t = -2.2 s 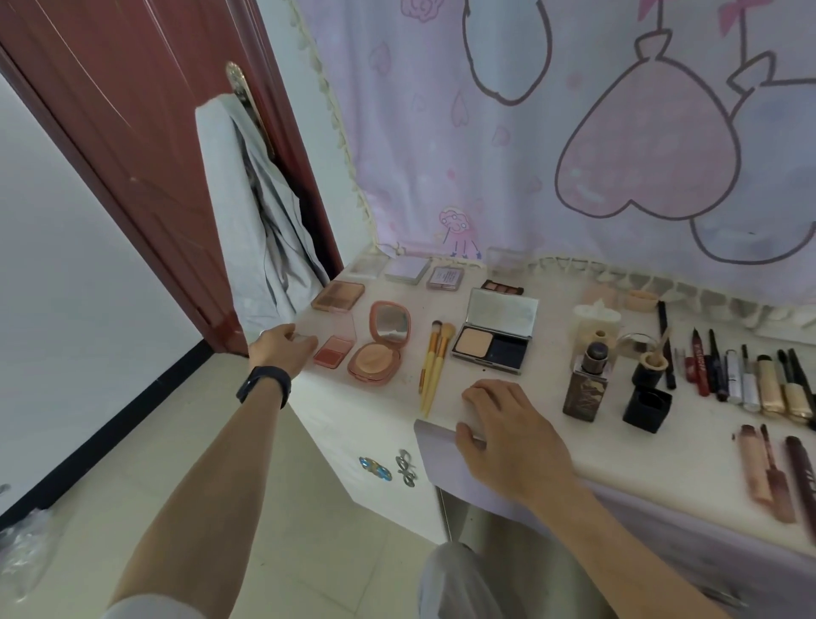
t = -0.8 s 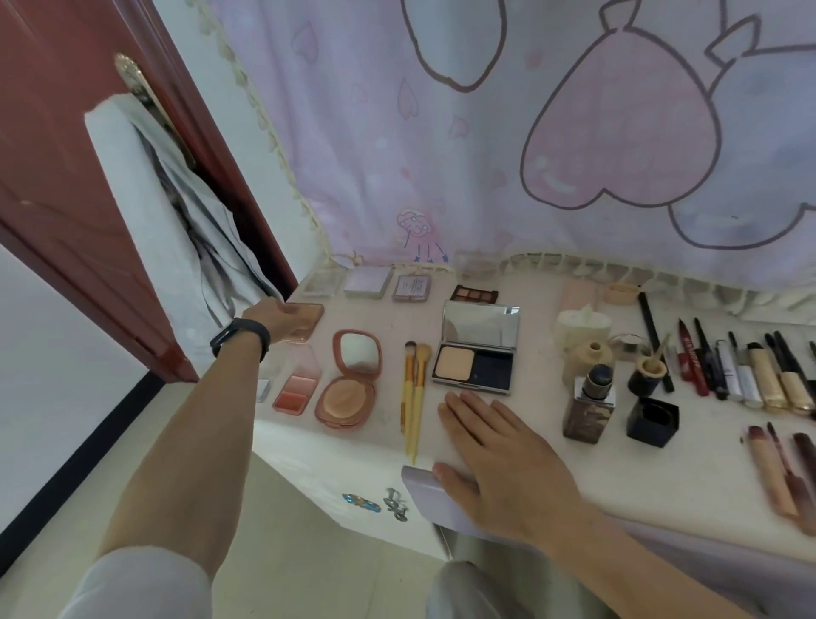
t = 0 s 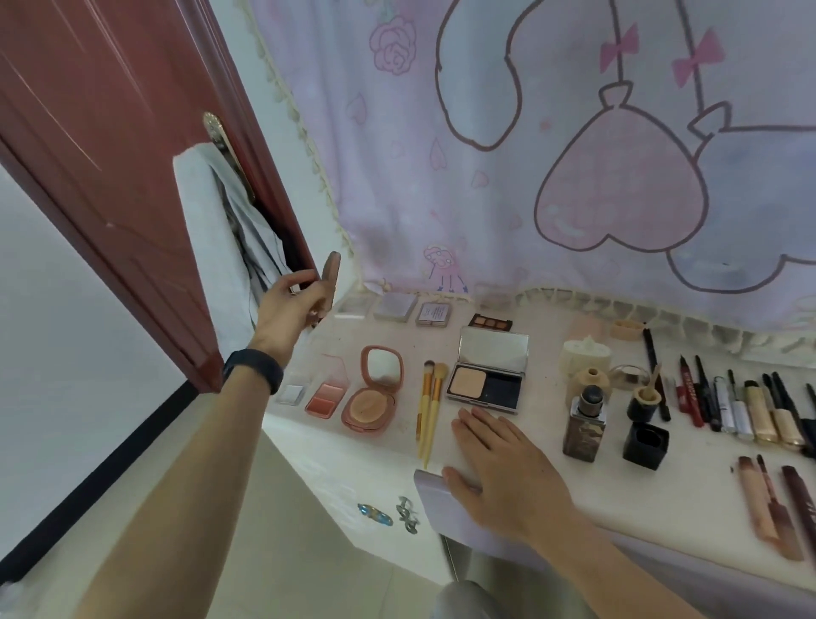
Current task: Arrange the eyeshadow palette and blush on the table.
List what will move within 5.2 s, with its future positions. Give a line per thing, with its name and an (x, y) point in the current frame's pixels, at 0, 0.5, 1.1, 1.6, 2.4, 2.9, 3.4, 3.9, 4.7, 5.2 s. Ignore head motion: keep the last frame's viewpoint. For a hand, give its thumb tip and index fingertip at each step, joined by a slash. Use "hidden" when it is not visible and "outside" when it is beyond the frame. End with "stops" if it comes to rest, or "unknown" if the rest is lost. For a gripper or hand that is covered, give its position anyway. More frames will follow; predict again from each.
brown eyeshadow palette with tinted lid: (328, 283) (508, 500) (659, 611) outside (583, 590) (515, 568) (462, 528) (301, 380) (298, 307) (326, 321)
left hand: (333, 287)/(319, 278) (517, 521)/(508, 443) (650, 610)/(649, 554) (648, 564)/(655, 532) (560, 519)/(500, 495) (561, 550)/(459, 504) (501, 523)/(427, 452) (345, 391)/(274, 344) (326, 316)/(282, 301) (346, 336)/(312, 315)
right hand: (451, 471)/(459, 429) (549, 476)/(527, 441) (689, 605)/(652, 519) (688, 600)/(667, 522) (603, 600)/(594, 537) (531, 609)/(526, 550) (521, 588)/(509, 531) (448, 484)/(452, 425) (438, 485)/(431, 414) (434, 479)/(432, 414)

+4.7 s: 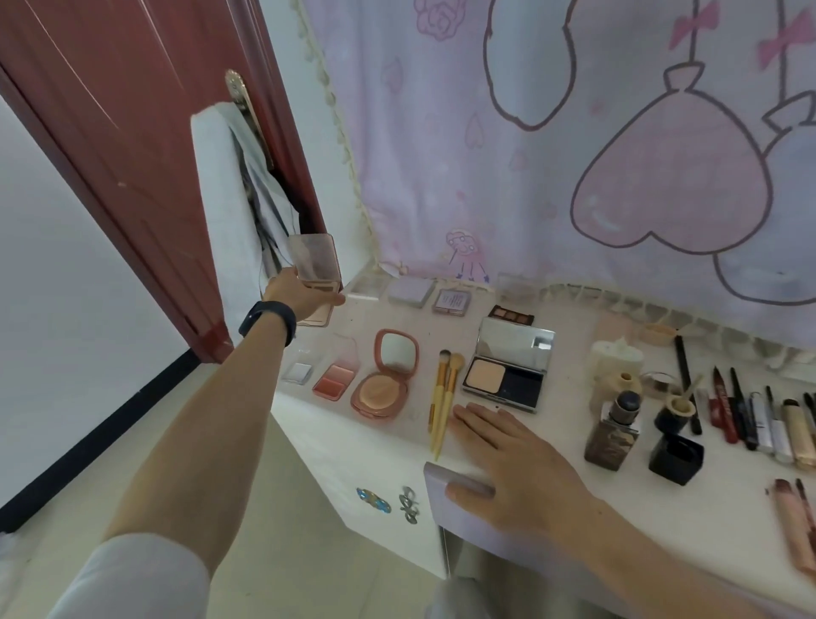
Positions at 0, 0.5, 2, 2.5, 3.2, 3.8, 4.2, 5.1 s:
brown eyeshadow palette with tinted lid: (318, 283) (342, 302) stops
small clear four-pan palette: (451, 301) (451, 301) (451, 301) (462, 299) (446, 260) (506, 391) (613, 503) (682, 546)
left hand: (344, 296)/(299, 276) (362, 319)/(328, 294) (428, 274)/(417, 257) (470, 311)/(454, 299) (467, 256)/(428, 249) (507, 424)/(485, 364) (627, 558)/(591, 458) (626, 565)/(659, 544)
right hand: (451, 480)/(448, 406) (448, 474)/(449, 407) (449, 477)/(447, 404) (455, 473)/(452, 404) (456, 480)/(456, 422) (567, 409)/(509, 422) (641, 511)/(625, 482) (725, 558)/(690, 513)

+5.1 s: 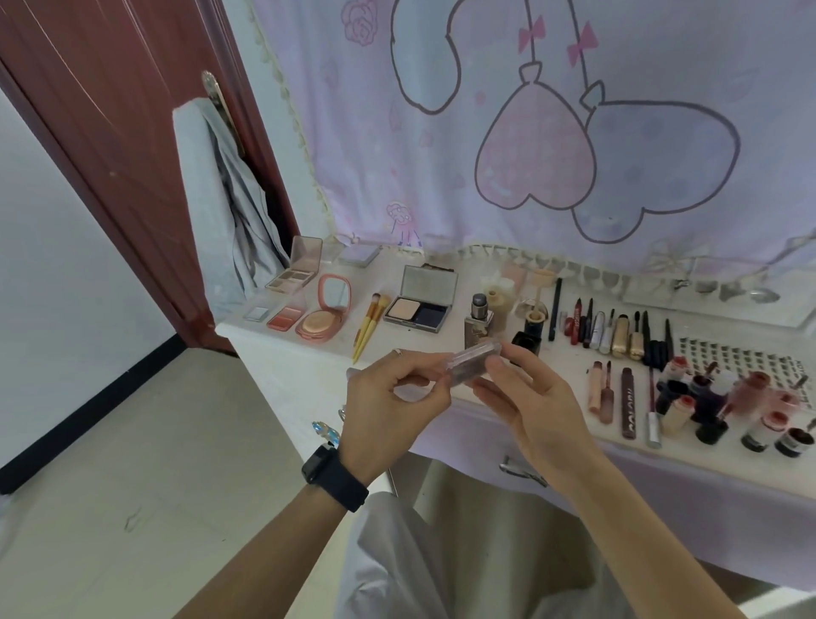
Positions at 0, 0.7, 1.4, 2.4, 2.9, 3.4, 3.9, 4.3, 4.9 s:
small clear four-pan palette: (472, 362) (483, 381) (479, 382) (489, 389) (480, 387) (487, 399) (485, 399) (476, 395) (470, 384)
left hand: (439, 379)/(450, 354) (475, 407)/(477, 376) (476, 414)/(478, 359) (488, 412)/(490, 360) (477, 396)/(481, 371) (493, 425)/(494, 369) (488, 424)/(492, 371) (479, 428)/(483, 367) (475, 418)/(477, 369)
right hand: (490, 362)/(479, 343) (479, 396)/(484, 354) (475, 404)/(480, 354) (482, 427)/(485, 360) (480, 416)/(478, 364) (482, 388)/(467, 382) (480, 392)/(467, 397) (471, 387)/(460, 393) (470, 409)/(470, 358)

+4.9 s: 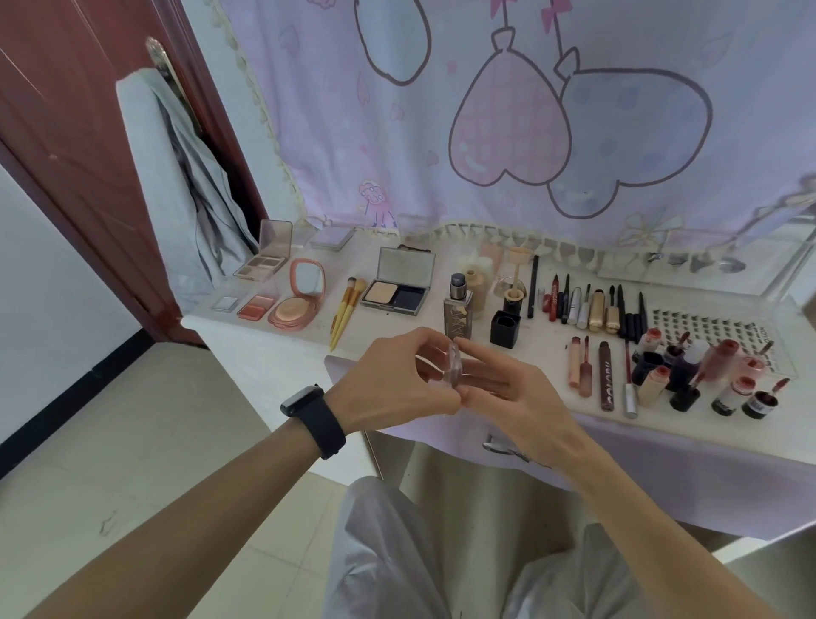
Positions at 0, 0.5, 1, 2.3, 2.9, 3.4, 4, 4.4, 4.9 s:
small clear four-pan palette: (453, 366) (442, 386) (445, 391) (455, 335) (414, 352) (391, 365) (364, 369) (296, 271) (342, 236)
left hand: (458, 401)/(458, 351) (442, 391)/(445, 367) (445, 401)/(450, 368) (429, 338)/(433, 291) (360, 337)/(382, 287) (382, 334)/(383, 370) (382, 341)/(354, 331) (322, 252)/(288, 235) (365, 223)/(338, 220)
right hand: (453, 391)/(451, 340) (440, 389)/(435, 352) (446, 397)/(438, 355) (448, 361)/(472, 300) (440, 352)/(440, 333) (411, 378)/(402, 352) (382, 393)/(372, 369) (379, 366)/(373, 338) (364, 352)/(362, 328)

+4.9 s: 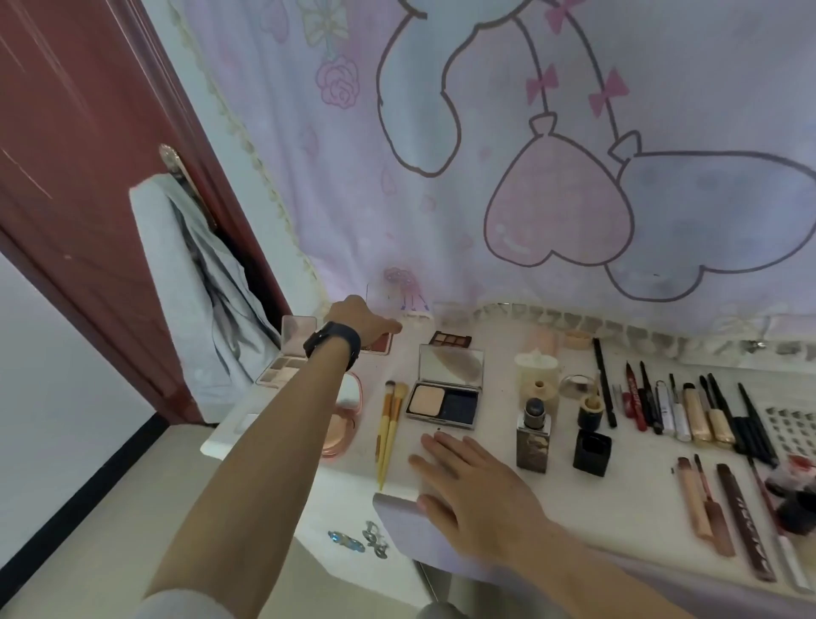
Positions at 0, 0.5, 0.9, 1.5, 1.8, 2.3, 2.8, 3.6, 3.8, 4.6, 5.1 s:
small clear four-pan palette: (379, 341) (405, 345) stops
white square powder compact: (360, 331) (360, 331) (360, 331) (368, 320) (367, 323) (368, 265) (407, 406) outside outside outside outside
left hand: (403, 324)/(371, 321) (426, 334)/(397, 326) (427, 335)/(402, 329) (373, 323)/(352, 325) (381, 334)/(355, 320) (367, 273)/(355, 287) (409, 446)/(399, 403) outside/(602, 543) outside/(619, 559) outside/(660, 592) outside/(621, 578)
right hand: (423, 495)/(413, 455) (423, 492)/(411, 450) (421, 490)/(410, 447) (424, 491)/(412, 449) (423, 493)/(412, 451) (425, 495)/(413, 457) (462, 496)/(446, 481) outside/(666, 565) outside/(643, 569) outside/(612, 601) outside/(590, 613)

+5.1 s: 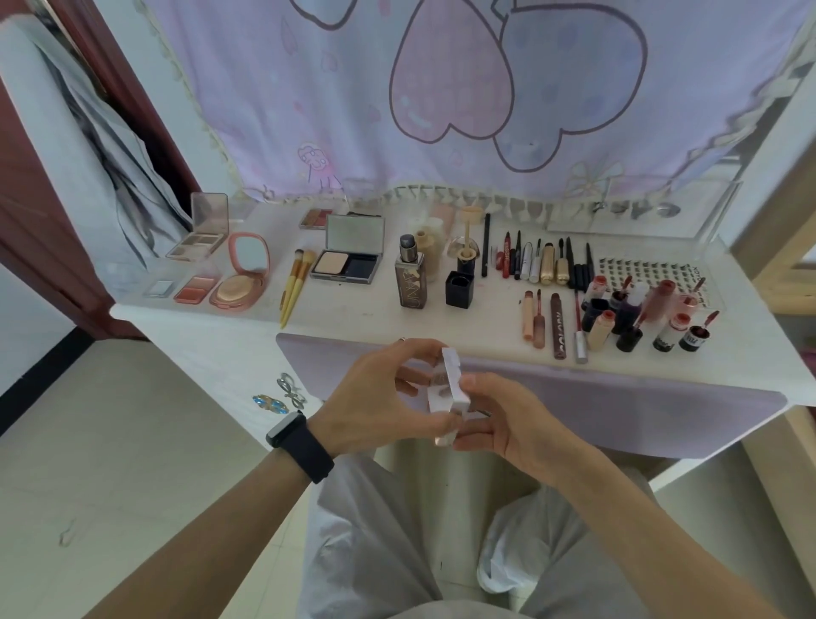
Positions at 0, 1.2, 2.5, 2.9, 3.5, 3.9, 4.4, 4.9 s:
white square powder compact: (449, 394) (445, 379) (432, 412) (437, 395) (411, 363) (395, 359) (379, 366) (374, 367)
left hand: (459, 418)/(450, 348) (453, 396)/(445, 342) (432, 404)/(444, 366) (430, 391)/(441, 343) (367, 376)/(383, 308) (343, 374)/(367, 301) (361, 379)/(367, 316) (351, 366)/(362, 323)
right hand: (451, 382)/(431, 382) (448, 398)/(435, 353) (430, 423)/(420, 370) (435, 407)/(440, 340) (426, 407)/(445, 335) (410, 405)/(423, 337) (391, 377)/(391, 355) (387, 373)/(381, 376)

